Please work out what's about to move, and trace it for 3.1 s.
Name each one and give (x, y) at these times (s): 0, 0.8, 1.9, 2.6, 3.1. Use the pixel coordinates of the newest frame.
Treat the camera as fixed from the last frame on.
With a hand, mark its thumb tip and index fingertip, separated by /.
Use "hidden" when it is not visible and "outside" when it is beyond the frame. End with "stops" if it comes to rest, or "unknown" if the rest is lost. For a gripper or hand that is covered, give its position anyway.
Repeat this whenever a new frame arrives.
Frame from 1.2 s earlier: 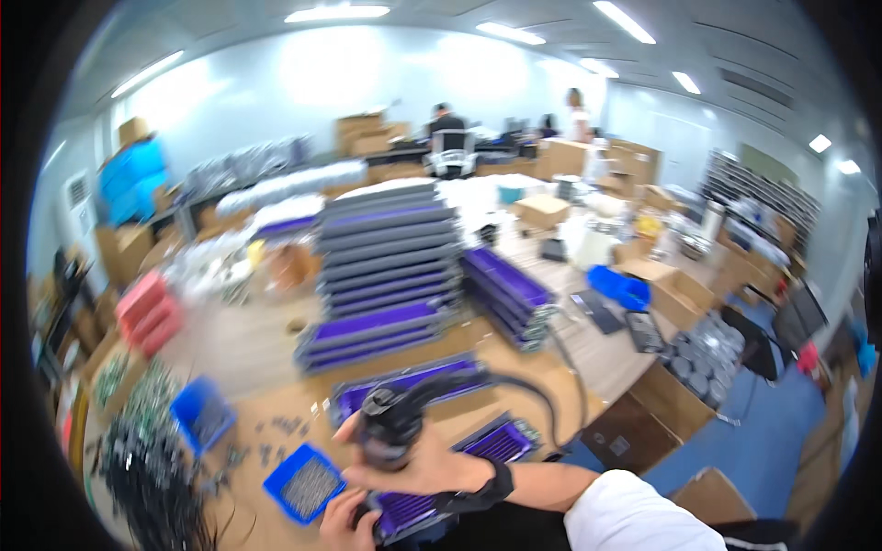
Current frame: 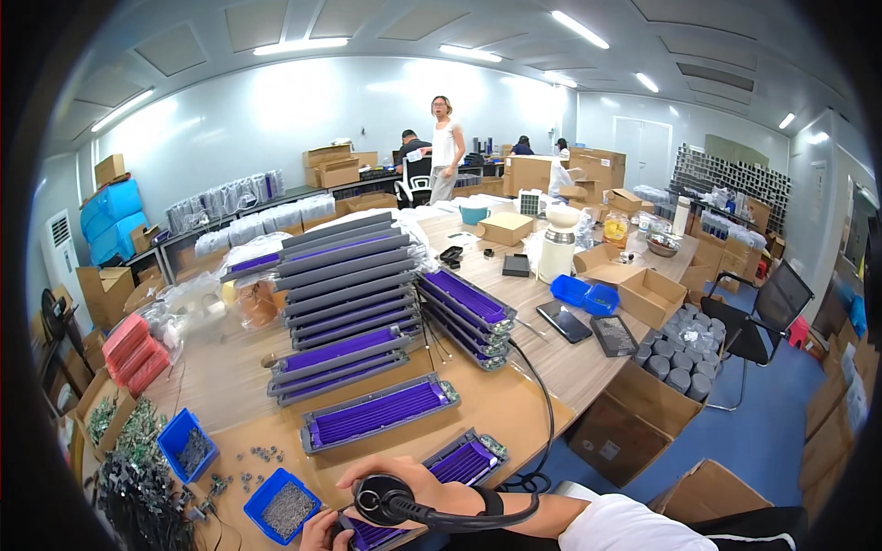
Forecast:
black corded electric screwdriver: (382, 500) (392, 502) (412, 500) (414, 496) (418, 490)
right hand: (351, 516)/(340, 478) (347, 517)/(335, 484) (353, 523)/(343, 489) (358, 520)/(348, 488) (365, 514)/(357, 487)

